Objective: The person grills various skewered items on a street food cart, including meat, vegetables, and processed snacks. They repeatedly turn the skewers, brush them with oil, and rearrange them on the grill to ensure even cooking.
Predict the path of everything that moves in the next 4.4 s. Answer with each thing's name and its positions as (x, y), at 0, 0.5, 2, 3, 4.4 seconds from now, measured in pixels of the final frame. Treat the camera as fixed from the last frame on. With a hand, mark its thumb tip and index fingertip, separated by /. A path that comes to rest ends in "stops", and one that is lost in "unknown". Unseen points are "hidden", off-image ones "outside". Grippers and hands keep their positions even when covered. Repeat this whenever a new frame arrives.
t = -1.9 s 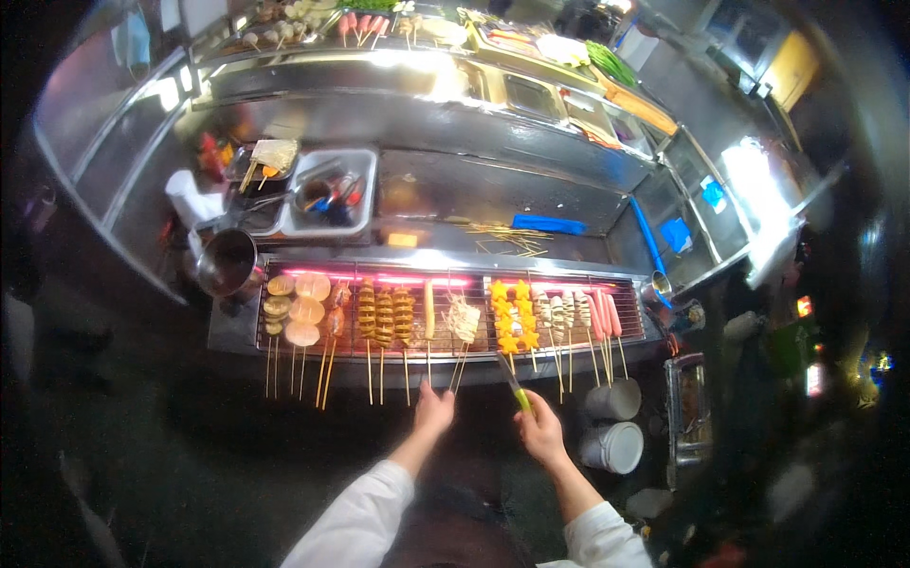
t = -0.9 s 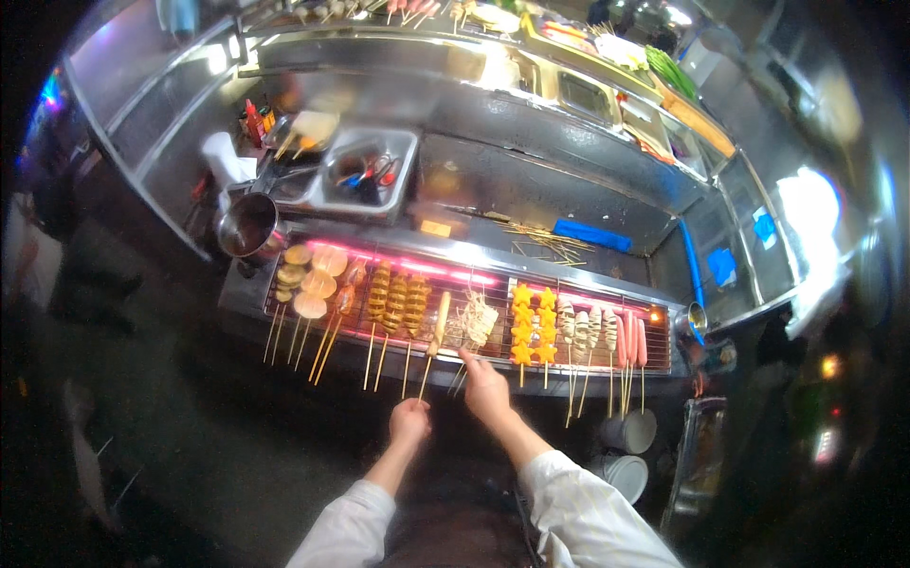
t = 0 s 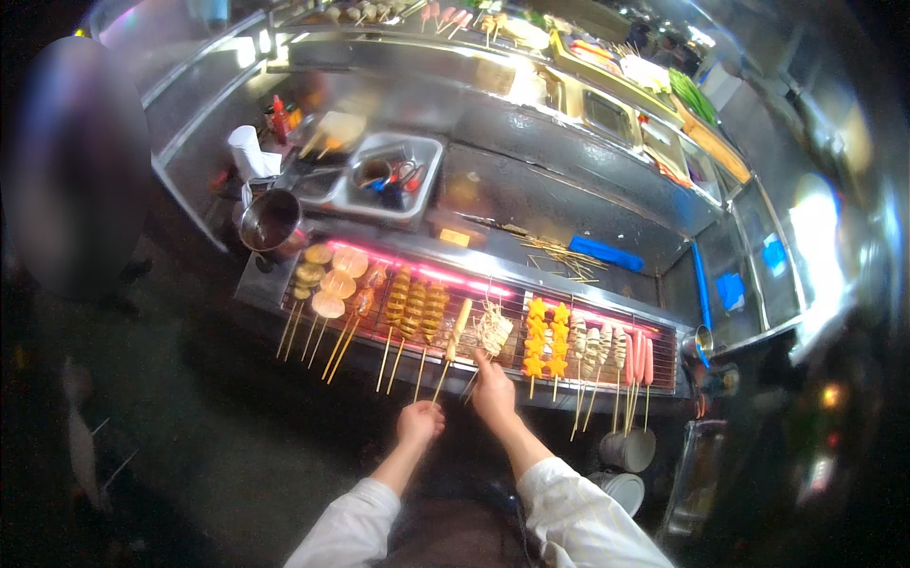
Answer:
green-handled knife: (464, 355) hidden (383, 202) (383, 202) hidden
orange oval patty skewer: (333, 143) (333, 143) (322, 114) (333, 122) (564, 334)
enoki mushroom skewers: (341, 128) (341, 128) (329, 104) (191, 104) (506, 263)
pink sausage skewers: (638, 358) (638, 358) (638, 358) (638, 358) (617, 354)
left hand: (433, 408)/(440, 407) (437, 402)/(443, 404) (307, 124)/(313, 124) (145, 161)/(155, 155) (475, 333)/(486, 332)
right hand: (482, 377)/(478, 355) (490, 366)/(486, 340) (334, 166)/(326, 170) (322, 146)/(328, 143) (608, 409)/(601, 405)

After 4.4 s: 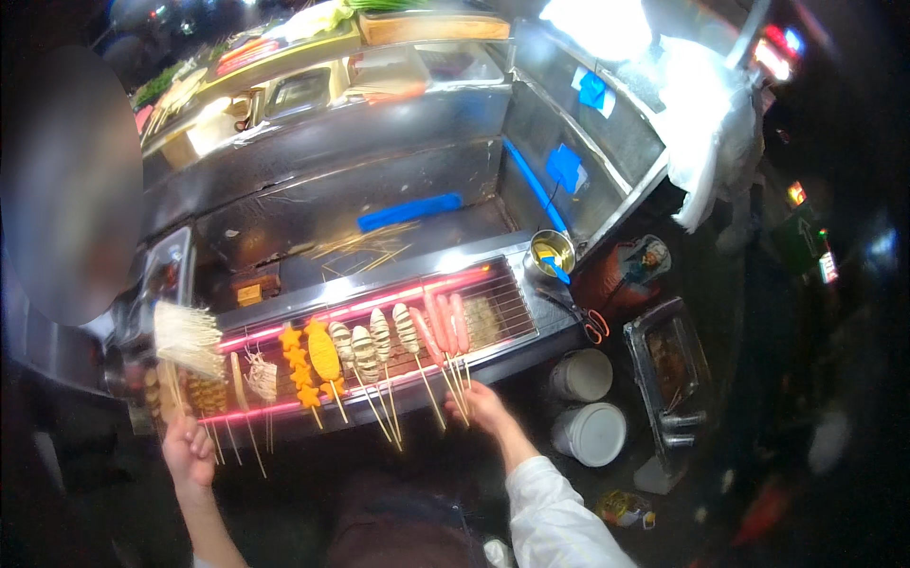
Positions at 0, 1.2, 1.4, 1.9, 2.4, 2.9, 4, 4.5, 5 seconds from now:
enoki mushroom skewers: (188, 338) (502, 315) (510, 304) (513, 312) (512, 310) (538, 258) (501, 318) stops
reddish meat skewers: (189, 385) (189, 385) (189, 385) (189, 385) (189, 385) (189, 385) (189, 385) (189, 385) (208, 385)
left hand: (176, 412)/(182, 408) (514, 366)/(519, 365) (523, 370)/(529, 370) (489, 398)/(490, 392) (519, 372)/(516, 368) (526, 352)/(521, 343) (106, 279)/(109, 277) (155, 458)/(152, 454) (173, 440)/(178, 438)
right hand: (464, 390)/(457, 386) (508, 349)/(500, 351) (517, 350)/(510, 347) (520, 347)/(519, 343) (529, 338)/(530, 341) (549, 318)/(548, 322) (439, 401)/(435, 399) (254, 462)/(252, 459) (214, 444)/(218, 447)

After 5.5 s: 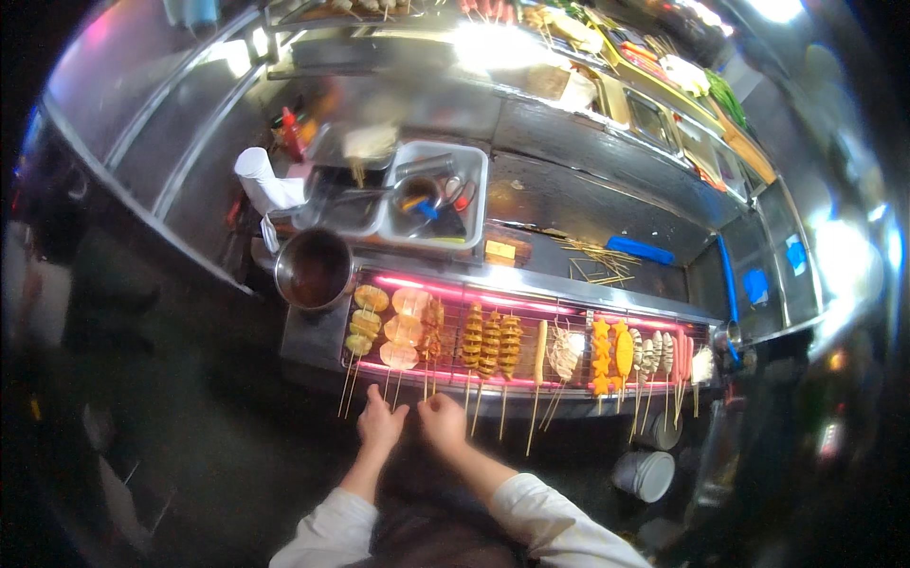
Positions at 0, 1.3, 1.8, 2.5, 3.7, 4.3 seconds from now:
long pale rice cake skewer: (540, 352) (540, 352) (540, 352) (509, 347) (499, 342) (499, 342)
orange star skewer: (601, 356) (601, 356) (601, 356) (601, 356) (601, 356) (563, 353)
orange oval patty skewer: (624, 352) (624, 352) (624, 352) (624, 352) (624, 352) (600, 346)
browned spiral gluten skewer: (472, 338) (456, 336) (443, 332) stops
browned spiral gluten skewer: (491, 344) (483, 343) (462, 336) stops
browned spiral gluten skewer: (509, 345) (509, 345) (509, 345) (486, 341) stops
left hand: (401, 407)/(380, 391) (446, 412)/(445, 407) (442, 411)/(436, 400) (480, 413)/(484, 412) (571, 422)/(573, 421) (543, 404)/(543, 401)
right hand: (422, 403)/(428, 404) (457, 409)/(455, 407) (455, 407)/(455, 404) (497, 423)/(497, 424) (625, 408)/(628, 406) (591, 402)/(588, 403)

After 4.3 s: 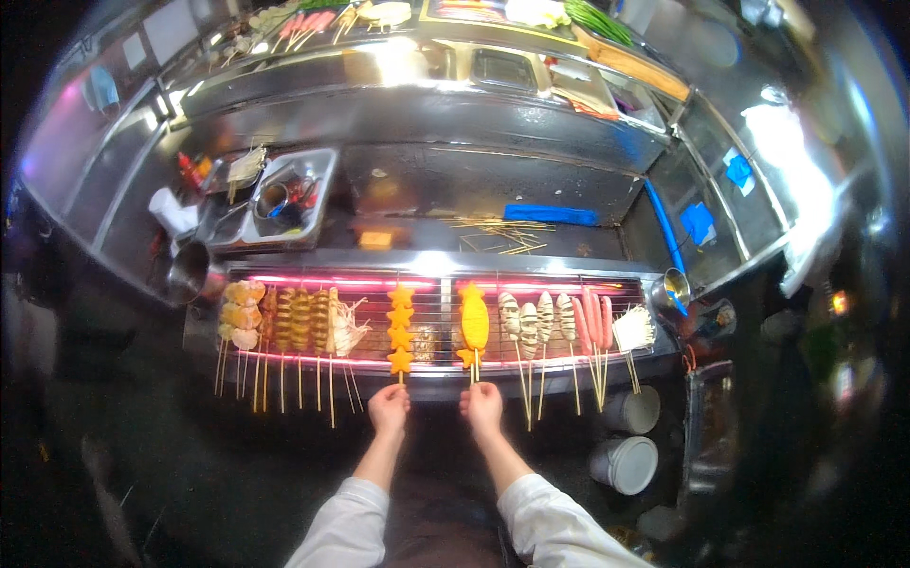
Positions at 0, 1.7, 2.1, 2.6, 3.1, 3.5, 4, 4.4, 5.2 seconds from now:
orange star skewer: (401, 329) (393, 332) (440, 328) (448, 331) (452, 328) (420, 328) stops
orange star skewer: (466, 352) (450, 314) (450, 314) (450, 314) (496, 321) (475, 326) stops
orange oval patty skewer: (475, 321) (477, 326) (406, 320) (392, 329) stops
pale spiral gluten skewer: (529, 328) (529, 328) (529, 328) (529, 328) (529, 328) (529, 328) (529, 328) (513, 331) (509, 326)
left hand: (404, 389)/(406, 385) (388, 398)/(388, 396) (426, 388)/(435, 387) (453, 392)/(456, 388) (443, 387)/(447, 385) (418, 385)/(423, 384) (497, 408)/(498, 403) (496, 398)/(499, 396) (498, 386)/(497, 386)
right hand: (473, 385)/(472, 387) (479, 379)/(481, 378) (421, 382)/(424, 380) (487, 392)/(491, 392) (469, 384)/(467, 388) (465, 388)/(463, 390) (546, 392)/(543, 388) (518, 403)/(518, 402) (505, 391)/(506, 397)

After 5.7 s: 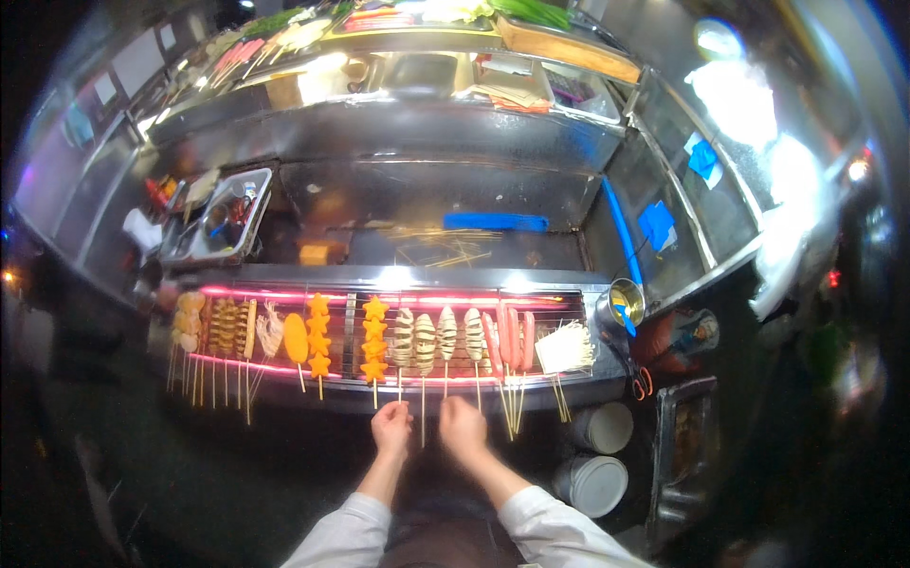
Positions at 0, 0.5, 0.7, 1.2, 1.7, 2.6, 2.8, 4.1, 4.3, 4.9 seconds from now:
enoki mushroom skewers: (563, 349) (563, 349) (563, 349) (563, 349) (563, 349) (563, 349) (563, 349) (563, 349) (568, 347) (591, 312)
left hand: (407, 405)/(411, 406) (412, 406)/(412, 408) (412, 401)/(414, 403) (406, 421)/(403, 413) (421, 435)/(423, 426) (465, 408)/(471, 411) (466, 399)/(473, 404) (505, 451)/(503, 448) (541, 422)/(539, 418) (553, 406)/(555, 403)
right hand: (442, 407)/(444, 410) (442, 409)/(440, 411) (438, 410)/(436, 414) (443, 412)/(441, 415) (436, 405)/(434, 409) (506, 406)/(507, 402) (507, 406)/(510, 404) (530, 401)/(531, 399) (562, 395)/(564, 394) (570, 366)/(568, 367)

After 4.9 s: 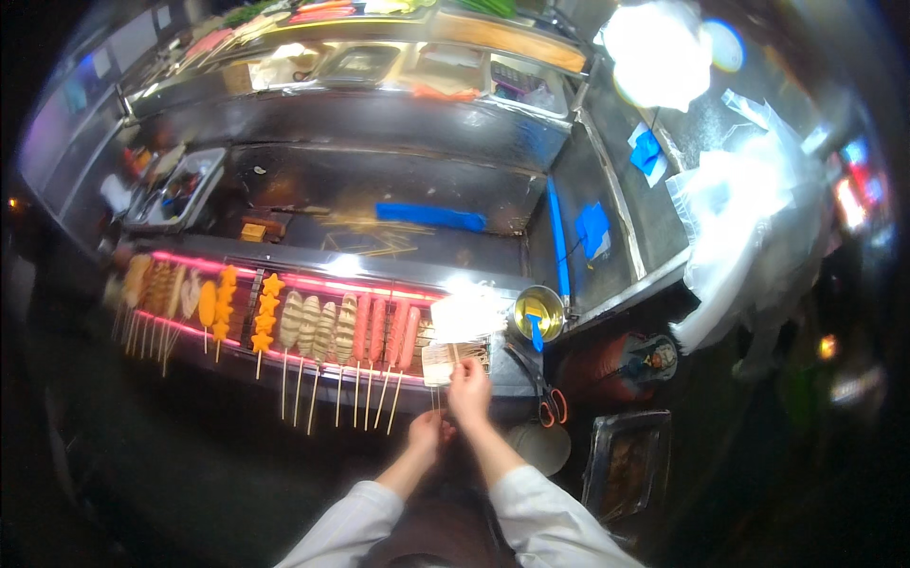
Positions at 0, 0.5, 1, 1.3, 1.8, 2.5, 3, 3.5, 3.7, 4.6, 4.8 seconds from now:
enoki mushroom skewers: (466, 314) (453, 339) (468, 349) stops
pink sausage skewers: (385, 331) (385, 331) (385, 331) (385, 331) (384, 332) (442, 329) (440, 330) (440, 339) (440, 332) stops
blue oil brush: (535, 331) (532, 326) (547, 325) (552, 327) (543, 329) (516, 329) (470, 333) (455, 304) (452, 350) (479, 324) (449, 347)
left hand: (442, 414)/(446, 411) (446, 384)/(451, 388) (425, 398)/(423, 396) (368, 430)/(350, 410) (366, 399)/(382, 403) (417, 400)/(422, 403) (427, 402)/(430, 405) (429, 403)/(432, 405) (430, 402)/(433, 400) (408, 399)/(397, 388) (412, 398)/(401, 387)
right hand: (458, 374)/(458, 374) (527, 355)/(535, 329) (546, 328)/(550, 324) (550, 328)/(555, 325) (562, 337)/(559, 335) (537, 333)/(531, 332) (478, 336)/(480, 330) (458, 318)/(457, 310) (471, 344)/(469, 337) (486, 327)/(488, 324) (468, 331)/(469, 329)

